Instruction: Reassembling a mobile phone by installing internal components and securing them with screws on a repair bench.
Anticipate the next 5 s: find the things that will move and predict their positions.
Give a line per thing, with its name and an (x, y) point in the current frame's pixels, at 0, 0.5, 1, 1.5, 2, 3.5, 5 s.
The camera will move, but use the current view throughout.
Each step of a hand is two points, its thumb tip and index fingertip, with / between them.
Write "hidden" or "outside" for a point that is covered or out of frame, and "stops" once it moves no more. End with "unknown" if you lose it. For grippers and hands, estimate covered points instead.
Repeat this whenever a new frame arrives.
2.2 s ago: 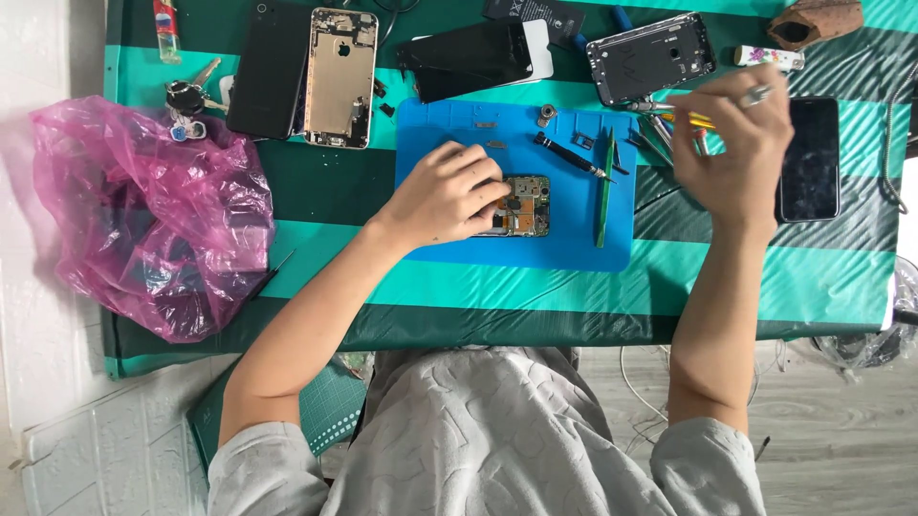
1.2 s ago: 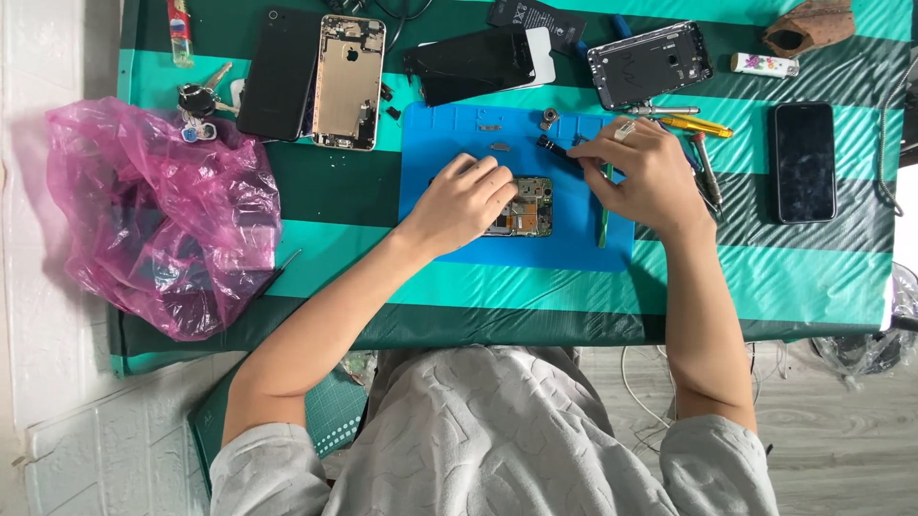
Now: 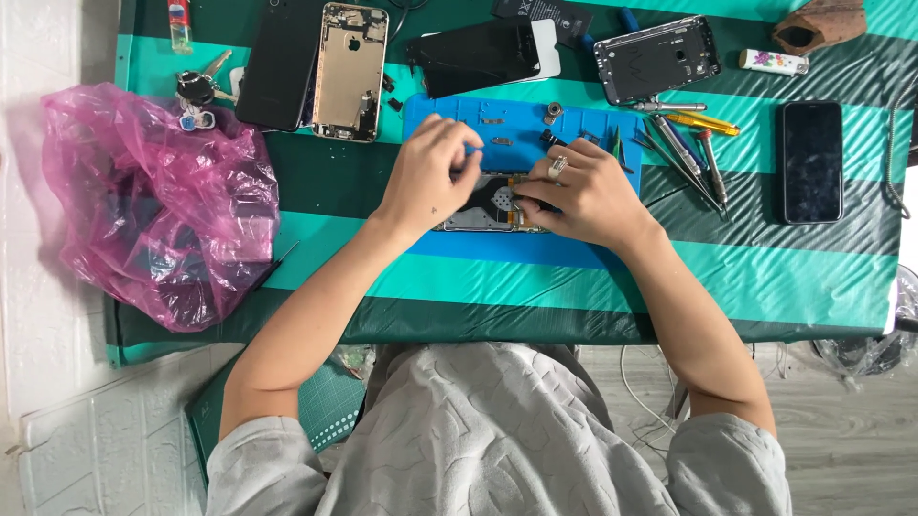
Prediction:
opened phone chassis with circuit board: (493, 204) (508, 209) (511, 203) (513, 202) (510, 202) (496, 208) (491, 206)
black ribbon flex cable with orange ends: (488, 196) hidden hidden hidden hidden (489, 190) (467, 189)
left hand: (477, 155)/(479, 148) (504, 186)/(498, 189) (508, 183)/(501, 190) (515, 183)/(500, 193) (506, 182)/(506, 176) (490, 192)/(511, 153) (445, 210)/(485, 186)
right hand: (516, 194)/(523, 194) (524, 184)/(528, 186) (548, 160)/(559, 166) (565, 167)/(551, 160) (543, 180)/(535, 178) (529, 205)/(530, 181) (522, 245)/(526, 181)

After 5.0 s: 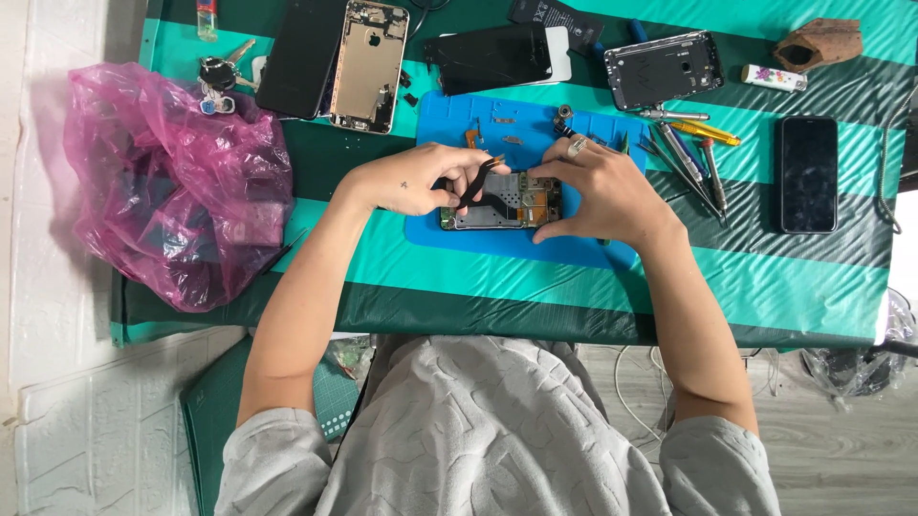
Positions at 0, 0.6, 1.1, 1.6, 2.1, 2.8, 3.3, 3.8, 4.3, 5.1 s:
black ribbon flex cable with orange ends: (478, 182) (472, 140) (468, 136) (477, 149) stops
left hand: (454, 203)/(495, 181) (465, 166)/(498, 124) (448, 150)/(457, 146) (451, 153)/(457, 148) (454, 147)/(457, 146) (457, 151)/(459, 148) (470, 149)/(464, 118) (474, 154)/(465, 122) (487, 135)/(471, 114) (494, 143)/(476, 127)
right hand: (528, 240)/(535, 179) (529, 244)/(533, 179) (530, 243)/(532, 177) (529, 243)/(534, 177) (530, 240)/(533, 178) (617, 220)/(642, 147) (774, 241)/outside (770, 231)/(913, 209) (771, 229)/(908, 202) (771, 229)/(900, 200)

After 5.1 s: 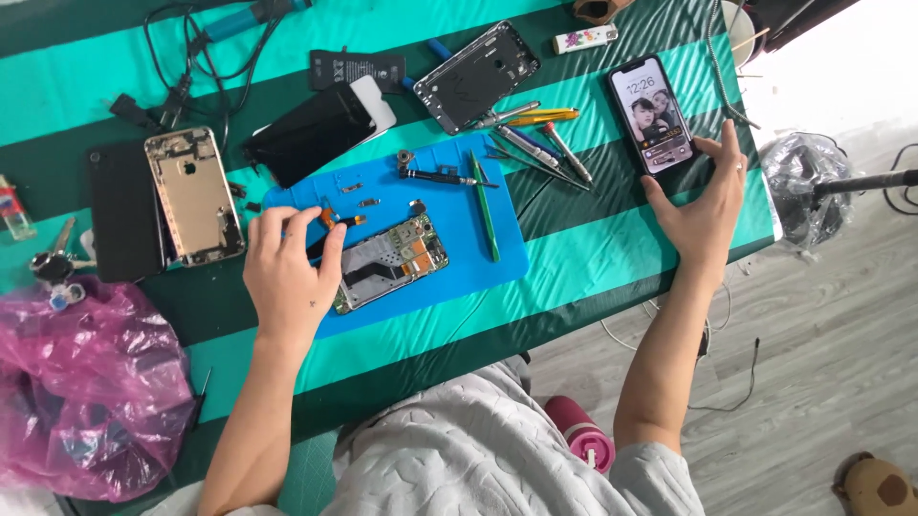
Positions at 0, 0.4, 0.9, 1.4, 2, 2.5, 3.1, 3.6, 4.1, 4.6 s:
left hand: (342, 224)/(321, 215) (311, 211)/(314, 218) (287, 208)/(310, 221) (291, 212)/(312, 216) (295, 199)/(313, 213) (292, 196)/(304, 222) (298, 193)/(312, 211) (313, 207)/(317, 212) (326, 215)/(323, 219) (342, 241)/(337, 220)
right hand: (640, 178)/(729, 120) (647, 176)/(722, 125) (646, 181)/(711, 134) (650, 177)/(709, 134) (649, 184)/(709, 133) (666, 187)/(708, 175) (663, 184)/(709, 176) (659, 182)/(703, 173) stops

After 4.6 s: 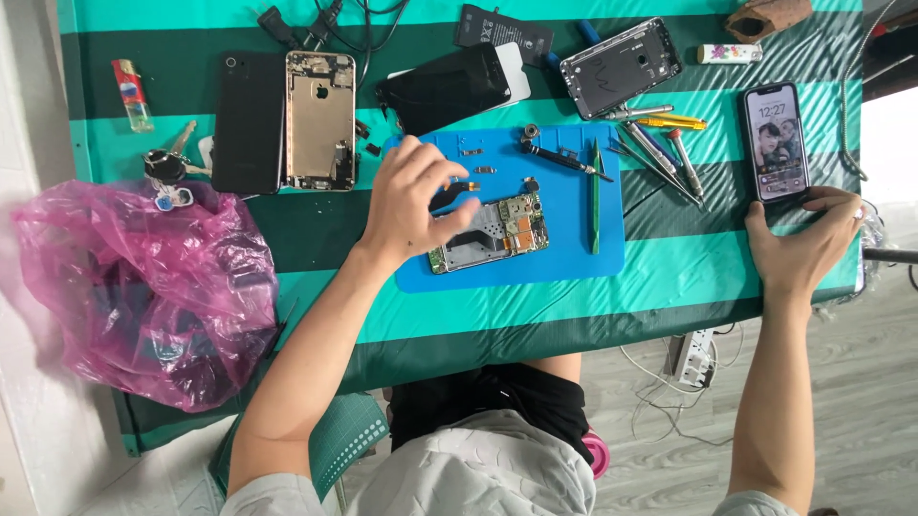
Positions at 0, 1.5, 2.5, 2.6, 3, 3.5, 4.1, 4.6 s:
opened phone chassis with circuit board: (489, 232) (497, 200) (503, 198) (507, 199) (488, 198) (492, 200) (496, 197) (487, 198)
black precision screwdriver: (565, 161) (570, 128) (589, 107) (582, 111) (572, 109) (540, 129) stops
left hand: (477, 201)/(463, 179) (499, 231)/(504, 170) (497, 214)/(495, 207) (504, 216)/(504, 211) (504, 216)/(496, 217) (498, 215)/(501, 212) (504, 213)/(508, 212) (476, 222)/(489, 196)
right hand: (758, 208)/(811, 211) (570, 143)/(575, 128) (578, 109)/(624, 53) (573, 114)/(612, 60) (561, 111)/(595, 59) (530, 146)/(540, 92) stops

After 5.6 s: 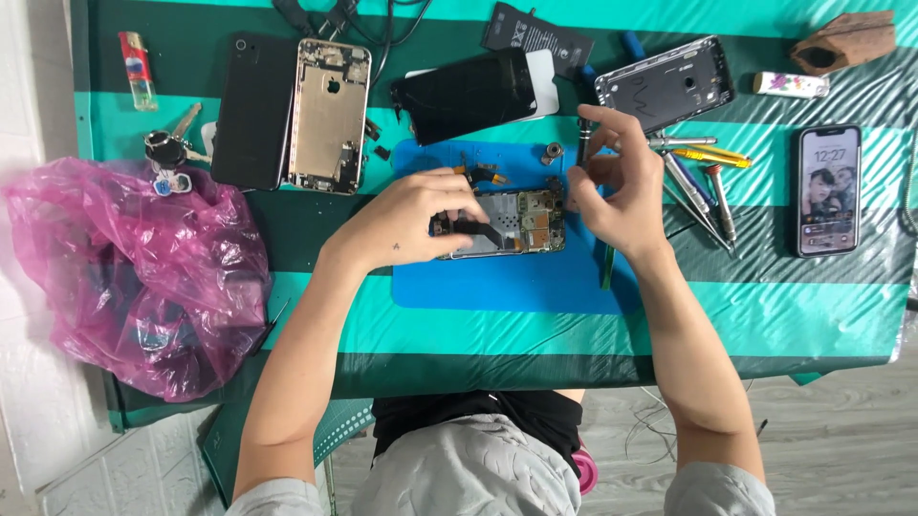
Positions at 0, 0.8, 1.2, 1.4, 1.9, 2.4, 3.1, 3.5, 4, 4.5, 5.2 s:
opened phone chassis with circuit board: (498, 222) (503, 229) (508, 231) (510, 232) (525, 226) (549, 200) (527, 218) (500, 232) (493, 228) stops
black precision screwdriver: (582, 151) (579, 186) hidden hidden hidden hidden hidden hidden hidden hidden hidden
left hand: (469, 241)/(475, 228) (470, 270)/(508, 187) (483, 263)/(517, 192) (491, 265)/(519, 197) (482, 252)/(489, 119) (496, 240)/(489, 213) (440, 218)/(463, 189) (416, 150)/(440, 172) stops
right hand: (577, 173)/(584, 106) (577, 196)/(554, 166) (513, 271)/(538, 219) (517, 259)/(526, 219) (536, 262)/(531, 209) (547, 242)/(555, 182) (524, 258)/(531, 202) (505, 267)/(507, 220) (496, 266)/(503, 221) (497, 257)/(496, 219) (494, 255)/(492, 221)

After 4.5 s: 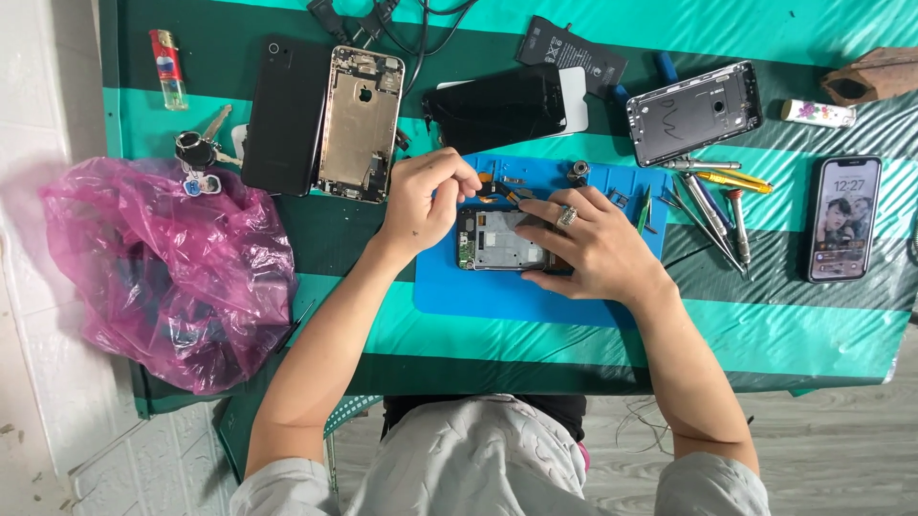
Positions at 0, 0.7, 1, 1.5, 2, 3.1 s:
left hand: (445, 163)/(475, 193) (449, 163)/(475, 192) (450, 163)/(476, 192) (450, 163)/(475, 196) (453, 165)/(474, 198) (510, 280)/(517, 220)
right hand: (520, 271)/(521, 234) (517, 269)/(517, 236) (515, 271)/(516, 236) (516, 272)/(518, 236) (516, 271)/(517, 235) (618, 203)/(625, 190)

